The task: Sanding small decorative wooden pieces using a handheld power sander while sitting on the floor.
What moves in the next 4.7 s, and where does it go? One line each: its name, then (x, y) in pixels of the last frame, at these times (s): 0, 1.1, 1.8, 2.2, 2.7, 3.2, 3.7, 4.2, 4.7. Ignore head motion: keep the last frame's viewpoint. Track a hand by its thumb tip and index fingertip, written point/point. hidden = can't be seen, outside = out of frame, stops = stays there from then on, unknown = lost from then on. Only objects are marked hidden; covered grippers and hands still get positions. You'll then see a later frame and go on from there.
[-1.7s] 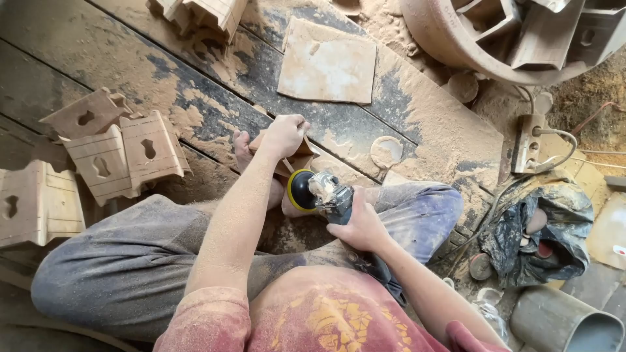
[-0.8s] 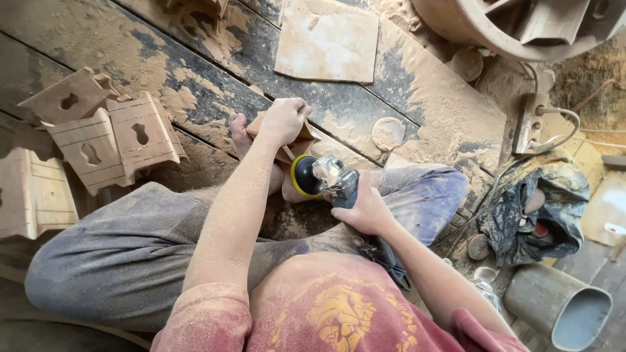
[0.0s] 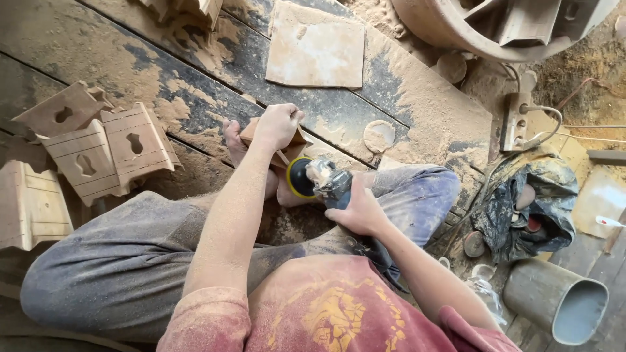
handheld power sander with yellow disc: (335, 190) (340, 188) (376, 187) (363, 185) (358, 180) (344, 179) (343, 181) (346, 177) (342, 182)
hollow carved wooden piece: (282, 143) (282, 140) (270, 136) (274, 146) (281, 150) (280, 152) (279, 153) (281, 154) (276, 156)
left hand: (300, 112)/(301, 118) (296, 111)/(297, 113) (259, 146)/(252, 113) (271, 127)/(259, 113) (295, 128)/(294, 129) stops
right hand: (328, 213)/(349, 187) (332, 212)/(353, 183) (364, 206)/(376, 184) (356, 203)/(367, 175) (348, 199)/(367, 172) (337, 202)/(356, 166) (333, 201)/(355, 172) (334, 199)/(358, 173) (329, 202)/(354, 175)

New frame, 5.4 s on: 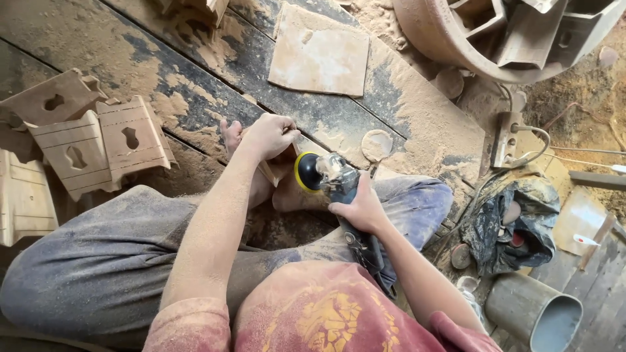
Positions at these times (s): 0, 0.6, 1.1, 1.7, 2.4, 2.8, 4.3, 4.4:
handheld power sander with yellow disc: (341, 185) (339, 185) (362, 192) (336, 199) (331, 202) (337, 197) (330, 200) (328, 200)
hollow carved wooden piece: (280, 158) (279, 160) (285, 150) stops
right hand: (329, 205)/(353, 182) (329, 208)/(353, 182) (349, 209)/(375, 193) (326, 224)/(347, 185) (320, 225)/(344, 197) (328, 223)/(352, 188) (321, 224)/(345, 194) (319, 224)/(344, 198)

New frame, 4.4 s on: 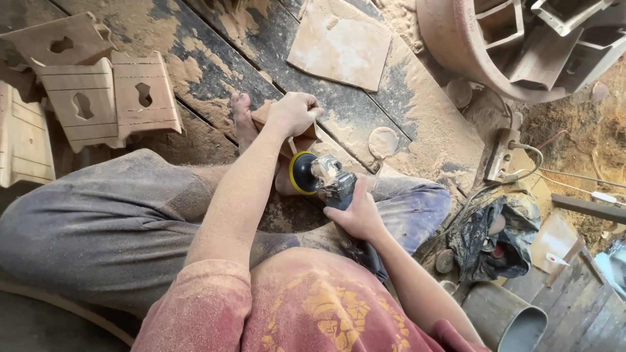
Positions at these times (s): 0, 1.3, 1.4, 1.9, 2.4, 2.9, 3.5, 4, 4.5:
handheld power sander with yellow disc: (336, 189) (387, 195) (389, 198) (397, 195) (404, 199) (404, 184) (412, 178) (419, 174) (411, 195)
hollow carved wooden piece: (292, 133) (288, 142) (290, 143) (310, 149) (284, 126) (104, 101) (86, 98) stops
hollow carved wooden piece: outside outside outside outside outside outside outside (291, 42) (303, 122)
left hand: (322, 112)/(320, 117) (304, 152)/(264, 113) (304, 159)/(267, 104) (291, 173)/(314, 129) (298, 141)/(281, 101) (132, 93)/(47, 25) outside (281, 43)/(276, 45) (288, 123)/(281, 116)
right hand: (325, 212)/(352, 189) (373, 210)/(401, 187) (375, 211)/(401, 190) (384, 210)/(408, 190) (390, 211)/(413, 192) (394, 199)/(411, 179) unknown

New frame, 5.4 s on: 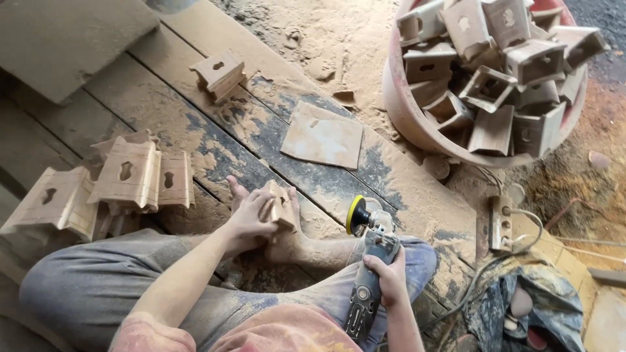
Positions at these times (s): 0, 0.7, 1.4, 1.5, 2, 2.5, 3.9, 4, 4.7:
handheld power sander with yellow disc: (380, 244) (377, 246) (355, 240) (348, 237) (332, 228) (331, 226) (334, 226) (326, 225) (323, 225)
hollow carved wooden piece: (279, 206) (277, 206) (277, 202) (274, 201) (275, 202) (272, 198) (270, 195) stops
left hand: (277, 225)/(276, 197) (294, 207)/(258, 181) (274, 196)/(287, 176) (279, 192)/(291, 176) (295, 183)/(298, 182) (298, 183)/(302, 184) (299, 186)/(303, 184) (300, 188)/(303, 186) (300, 192)/(303, 188)
right hand: (366, 257)/(386, 242) (363, 260)/(382, 246) (341, 254)/(364, 236) (335, 252)/(358, 234) (321, 246)/(347, 219) (319, 245)/(343, 225) (322, 239)/(347, 223) (316, 242)/(340, 223) (314, 242)/(337, 223)

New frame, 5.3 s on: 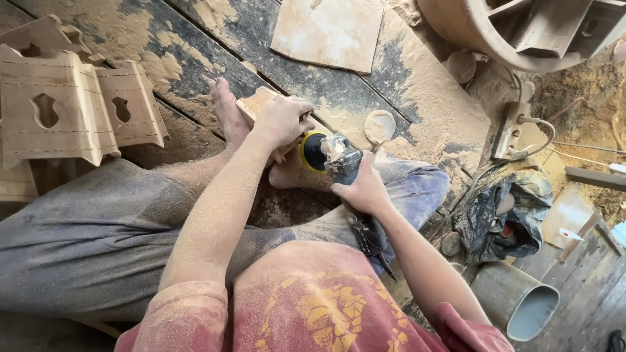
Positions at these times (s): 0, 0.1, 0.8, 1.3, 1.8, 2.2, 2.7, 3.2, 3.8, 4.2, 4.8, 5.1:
handheld power sander with yellow disc: (344, 164) (348, 159) (346, 162) (344, 177) (332, 178) (345, 176) (334, 175) (346, 175) (335, 175) (334, 180) (335, 174) (333, 171)
hollow carved wooden piece: (271, 121) (272, 118) (272, 122) (268, 116) (266, 114) (269, 118) (267, 111) (269, 113) (267, 112) (268, 118) (266, 110) (265, 110)
left hand: (312, 122)/(314, 110) (312, 121)/(313, 111) (310, 121)/(313, 109) (309, 98)/(308, 101) (313, 101)/(311, 104) (312, 98)/(312, 99) (311, 97)/(310, 102) (310, 95)/(311, 97) (312, 100)/(311, 101) stops
right hand: (333, 188)/(358, 163) (337, 185)/(362, 161) (336, 184)/(361, 160) (335, 203)/(357, 172) (325, 204)/(347, 174) (335, 201)/(358, 172) (324, 203)/(348, 177) (335, 199)/(359, 174) (327, 200)/(351, 176) stops

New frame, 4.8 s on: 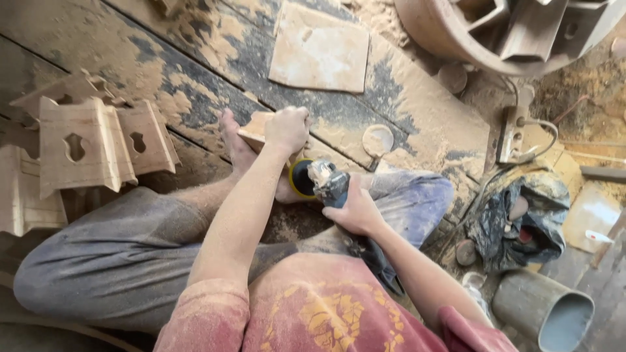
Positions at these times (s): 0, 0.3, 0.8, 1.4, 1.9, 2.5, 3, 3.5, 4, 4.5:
handheld power sander with yellow disc: (333, 187) (330, 184) (346, 186) (363, 182) (354, 176) (347, 171) (339, 170) (350, 169) (335, 173) (345, 170)
left hand: (308, 122)/(307, 123) (308, 124)/(308, 124) (303, 118)/(306, 116) (252, 136)/(247, 109) (274, 130)/(266, 116) (300, 122)/(298, 130) stops
right hand: (326, 214)/(347, 189) (325, 212)/(346, 188) (335, 210)/(360, 183) (354, 205)/(378, 186) (346, 200)/(368, 178) (339, 196)/(361, 171) (333, 197)/(354, 171) (340, 189)/(365, 169) (327, 198)/(349, 172) (334, 193)/(358, 172)

